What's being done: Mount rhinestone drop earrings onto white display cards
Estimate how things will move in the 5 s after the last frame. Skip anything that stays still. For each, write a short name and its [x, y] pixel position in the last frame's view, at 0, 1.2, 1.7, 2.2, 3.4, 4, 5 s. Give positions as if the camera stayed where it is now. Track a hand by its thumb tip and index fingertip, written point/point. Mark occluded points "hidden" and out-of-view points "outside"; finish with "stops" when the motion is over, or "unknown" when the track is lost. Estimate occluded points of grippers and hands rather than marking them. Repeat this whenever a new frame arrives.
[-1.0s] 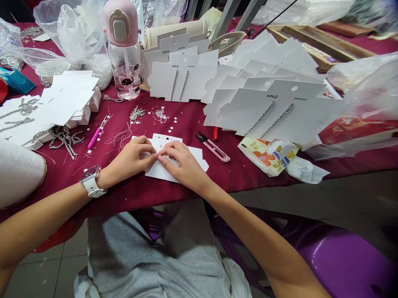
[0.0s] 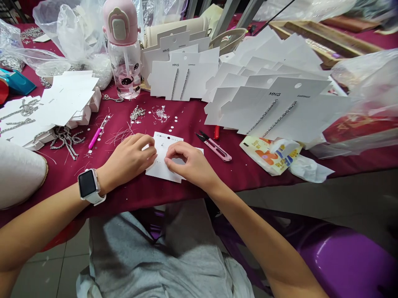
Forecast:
left hand: [156, 157]/[154, 157] [165, 158]/[160, 146] [162, 158]/[164, 146] [165, 160]/[163, 147] [161, 157]/[160, 145] [161, 157]/[158, 145] [160, 157]/[161, 147]
right hand: [166, 161]/[167, 162] [161, 154]/[162, 159] [165, 151]/[164, 153] [163, 154]/[162, 156] [163, 154]/[162, 157] [160, 161]/[158, 158] [160, 160]/[157, 161]

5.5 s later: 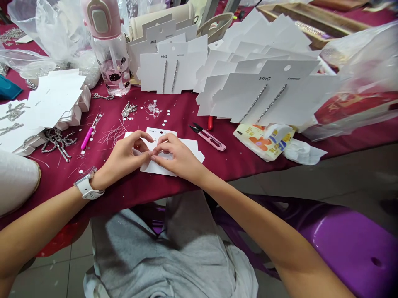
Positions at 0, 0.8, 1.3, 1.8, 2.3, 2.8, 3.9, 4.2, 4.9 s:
left hand: [152, 154]/[152, 142] [151, 153]/[151, 143] [145, 157]/[153, 150] [145, 160]/[151, 163] [145, 158]/[146, 160] [148, 160]/[142, 164] [143, 159]/[137, 163] [146, 159]/[139, 160] [148, 157]/[144, 157]
right hand: [152, 156]/[152, 158] [153, 153]/[151, 155] [165, 160]/[162, 165] [160, 159]/[162, 158] [154, 157]/[156, 159] [154, 159]/[154, 162] [153, 174]/[149, 170] unknown

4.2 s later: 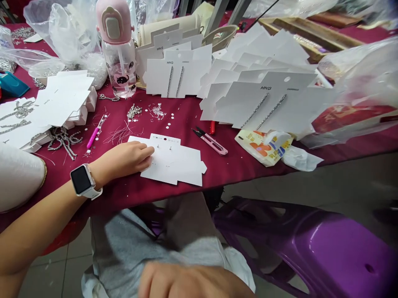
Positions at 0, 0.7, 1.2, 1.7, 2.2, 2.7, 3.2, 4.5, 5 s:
pink thread snips: [211, 142] [211, 142] [210, 139] [212, 141] [191, 156] [173, 163] [170, 163] [170, 168] [168, 168]
left hand: [150, 160]/[143, 161] [152, 158]/[147, 157] [150, 157]/[149, 156] [151, 157]/[149, 157] [151, 157]/[151, 157] [151, 158]/[149, 159] [151, 157]/[149, 158] [145, 171]/[139, 176] [146, 171]/[142, 177]

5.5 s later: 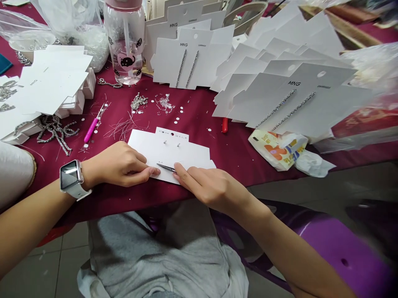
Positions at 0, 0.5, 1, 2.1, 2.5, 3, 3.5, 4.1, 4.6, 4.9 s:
pink thread snips: [177, 171] [202, 177] [199, 175] [215, 175] [219, 180] [211, 172] [204, 170] [200, 169] [247, 155] [235, 150]
left hand: [155, 174]/[145, 177] [158, 177]/[166, 168] [162, 189]/[174, 173] [164, 161]/[157, 164] [187, 159]/[187, 157] [192, 158]/[188, 156] [190, 158]/[184, 157] [191, 158]/[184, 157] [183, 116]/[173, 126] [147, 116]/[145, 108]
right hand: [180, 173]/[176, 164] [200, 182]/[204, 169] [196, 180]/[198, 168] [208, 179]/[208, 170] [211, 181]/[213, 183] [213, 161]/[213, 173] [202, 159]/[210, 173] [201, 159]/[208, 173] [254, 142]/[242, 157] [239, 146]/[242, 144]

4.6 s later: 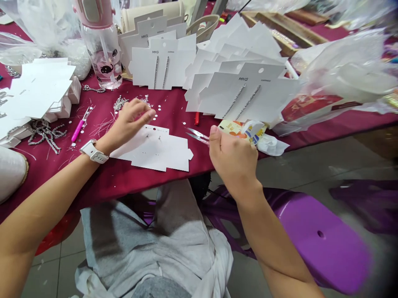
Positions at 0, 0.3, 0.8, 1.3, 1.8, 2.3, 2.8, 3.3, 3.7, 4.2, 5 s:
white display card with rhinestone earrings: [152, 148] [152, 148] [148, 160] [217, 97] [164, 75] [168, 98] [167, 99] [244, 82] [247, 95] [247, 102] [247, 102]
white display card with rhinestone earrings: [163, 65] [163, 65] [163, 65] [163, 65] [163, 65] [163, 65] [163, 65] [163, 65] [163, 65] [156, 59] [126, 48]
left hand: [153, 113]/[148, 122] [127, 115]/[125, 109] [122, 99]/[124, 108] [105, 86]/[120, 90] [129, 100]/[128, 102] [128, 104]/[132, 100] [129, 105]/[130, 102] [203, 75]/[193, 85] [206, 84]/[196, 77] [143, 63]/[138, 46] [84, 35]/[74, 37]
right hand: [210, 129]/[209, 144] [205, 135]/[210, 133] [160, 185]/[155, 174] [195, 132]/[205, 131] [172, 127]/[181, 119] [173, 122]/[173, 122] [160, 134]/[160, 136] [150, 146]/[150, 145] [151, 146]/[152, 148] [149, 146]/[148, 149] [155, 134]/[155, 137]

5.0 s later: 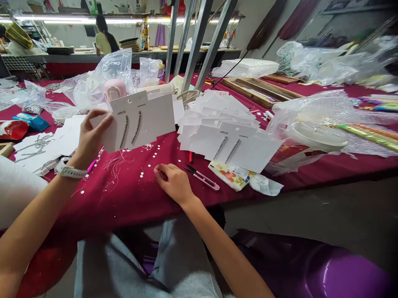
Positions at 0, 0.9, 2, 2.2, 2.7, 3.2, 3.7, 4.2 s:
white display card with rhinestone earrings: [136, 120] [125, 136] [134, 150] stops
left hand: [113, 117]/[107, 116] [104, 134]/[100, 137] [121, 148]/[119, 143] stops
right hand: [155, 171]/[155, 172] [132, 169]/[126, 175] [141, 156]/[141, 158] [141, 156]/[140, 157] [141, 157]/[140, 158] stops

